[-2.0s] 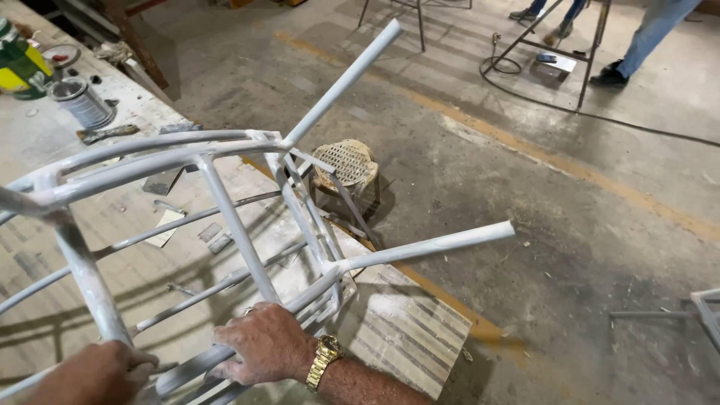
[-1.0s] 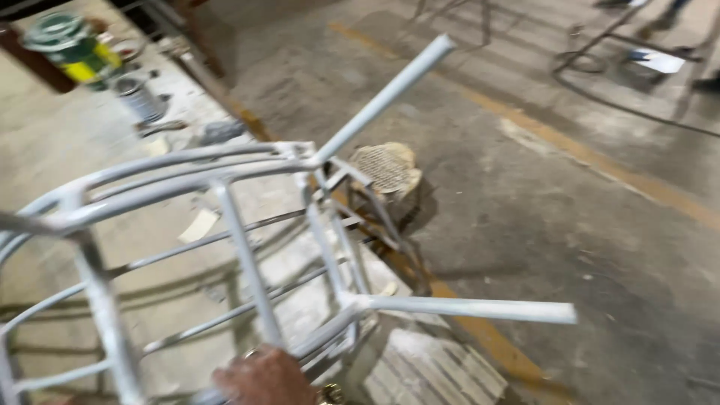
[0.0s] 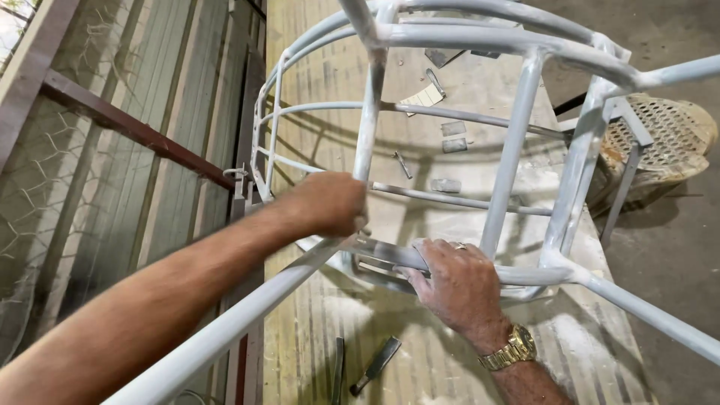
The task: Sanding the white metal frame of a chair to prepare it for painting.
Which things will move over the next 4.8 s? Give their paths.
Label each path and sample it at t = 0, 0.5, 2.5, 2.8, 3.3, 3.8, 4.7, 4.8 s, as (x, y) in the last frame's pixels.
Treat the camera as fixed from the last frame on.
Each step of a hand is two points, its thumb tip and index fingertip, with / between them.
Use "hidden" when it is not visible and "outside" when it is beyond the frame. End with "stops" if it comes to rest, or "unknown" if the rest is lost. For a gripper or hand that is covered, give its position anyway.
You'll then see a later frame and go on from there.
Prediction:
thin sanding stick: (362, 231) (356, 232) (429, 319) (450, 265) (371, 234) (364, 235) (362, 231) (358, 221)
left hand: (361, 222)/(345, 222) (353, 225)/(344, 231) (349, 307)/(329, 284) (347, 257)/(345, 218) (353, 257)/(349, 238) (352, 262)/(356, 251) (359, 264)/(359, 250) (358, 265)/(358, 253)
right hand: (406, 275)/(423, 248) (404, 276)/(420, 247) (424, 335)/(416, 335) (453, 273)/(444, 256) (379, 234)/(382, 235) (374, 242)/(377, 249) (375, 239)/(390, 241) (369, 239)/(388, 237)

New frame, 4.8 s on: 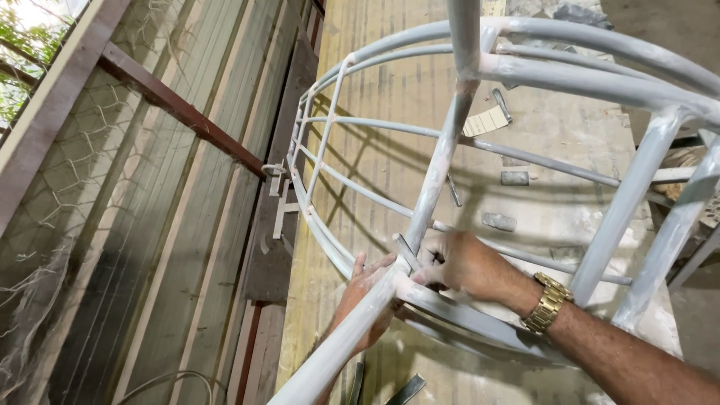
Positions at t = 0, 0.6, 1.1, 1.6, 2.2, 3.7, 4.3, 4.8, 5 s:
thin sanding stick: (412, 258) (416, 269) (414, 260) (415, 250) (427, 260) (419, 270) (451, 267) (413, 273) (409, 264)
left hand: (402, 302)/(403, 289) (403, 302)/(406, 284) (401, 299)/(406, 285) (388, 308)/(406, 279) (405, 303)/(415, 280) (385, 297)/(403, 281) (396, 300)/(412, 281) (381, 376)/(369, 359) (369, 353)/(356, 363)
right hand: (421, 280)/(443, 283) (433, 282)/(447, 287) (419, 276)/(441, 284) (423, 278)/(429, 288) (427, 281)/(429, 285) (419, 281)/(433, 288) (453, 283)/(464, 286) (428, 286)/(430, 286) (427, 280)/(442, 285)

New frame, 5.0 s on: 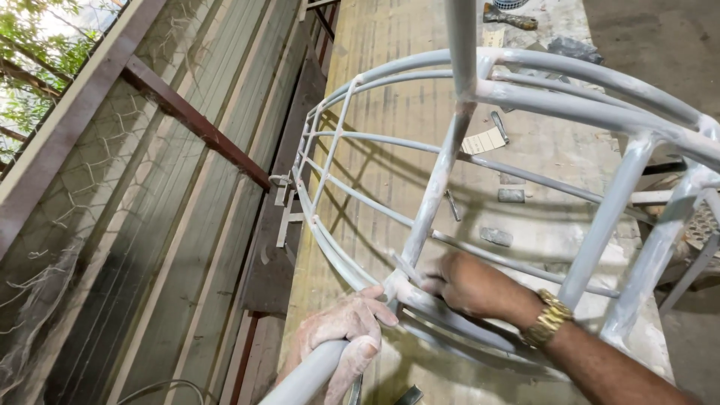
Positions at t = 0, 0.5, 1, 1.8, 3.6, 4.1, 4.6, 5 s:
white metal chair frame: (495, 205) (487, 197) (488, 202) (507, 216) (377, 227) (379, 211) (384, 205) (378, 203)
thin sanding stick: (409, 271) (404, 268) (411, 273) outside hidden hidden outside (418, 270)
left hand: (374, 343)/(360, 355) (372, 338)/(358, 355) (376, 336)/(358, 351) (414, 312)/(411, 274) (363, 331)/(377, 291) (373, 328)/(383, 263) (382, 329)/(391, 273) (368, 322)/(379, 293)
right hand: (427, 287)/(440, 292) (419, 285)/(427, 291) (422, 287)/(430, 295) outside unknown

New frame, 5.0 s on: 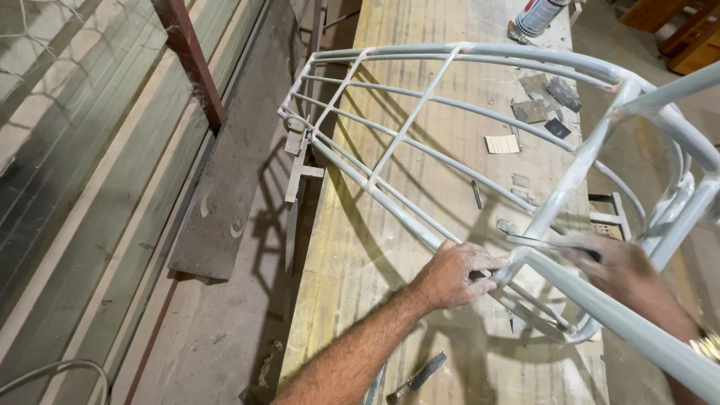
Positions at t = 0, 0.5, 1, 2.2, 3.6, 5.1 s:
white metal chair frame: (529, 178) (529, 170) (532, 182) (597, 223) (595, 215) (599, 217)
thin sanding stick: (546, 244) (545, 241) (576, 333) outside (631, 315) (634, 317)
left hand: (493, 286)/(502, 260) (496, 282)/(505, 257) (500, 285)/(510, 264) (637, 356)/(634, 312) (587, 293)/(578, 296) (562, 300)/(555, 286)
right hand: (572, 256)/(568, 248) (573, 251)/(566, 253) (591, 354)/(591, 336) outside (651, 335)/(639, 309) (638, 348)/(638, 323)

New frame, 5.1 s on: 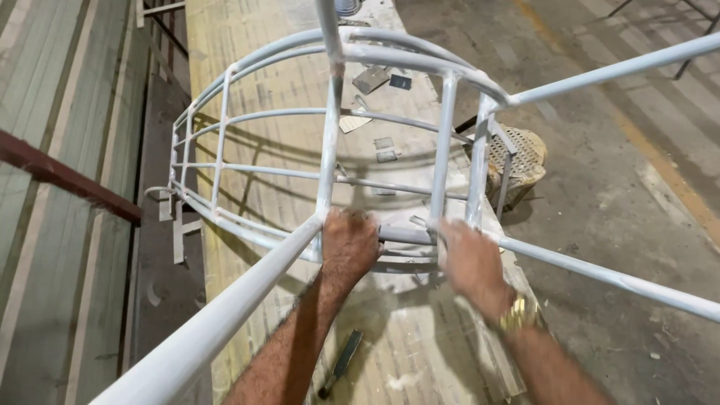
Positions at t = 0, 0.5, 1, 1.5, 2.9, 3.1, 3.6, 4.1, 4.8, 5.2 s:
white metal chair frame: (360, 158) (346, 157) (354, 158) (360, 153) (347, 154) (356, 153) (371, 151) (382, 150) (377, 154) (369, 158)
thin sanding stick: (428, 227) (429, 230) (473, 224) (424, 215) (427, 231) (417, 211) (424, 223) (441, 233) (438, 238) (425, 217)
right hand: (439, 252)/(436, 230) (448, 241)/(435, 226) (497, 250)/(479, 229) (447, 232)/(433, 217) (447, 245)/(435, 227) (441, 236)/(428, 220) (444, 245)/(438, 227) (463, 253)/(454, 237) (452, 248)/(440, 229) (443, 230)/(433, 219)

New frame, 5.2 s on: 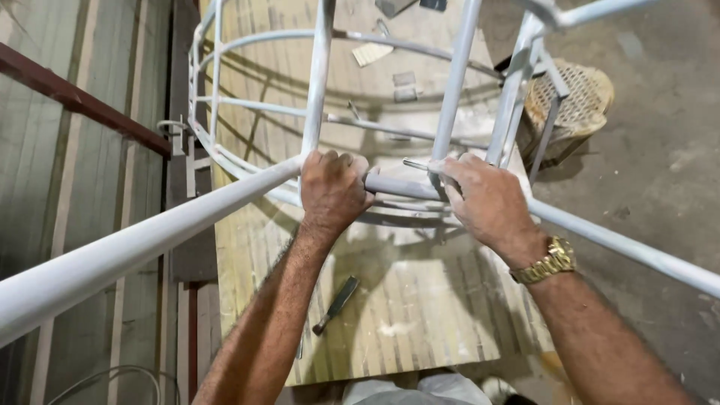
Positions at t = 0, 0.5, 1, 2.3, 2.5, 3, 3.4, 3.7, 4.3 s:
right hand: (445, 184)/(436, 170) (446, 196)/(439, 170) (439, 204)/(437, 178) stops

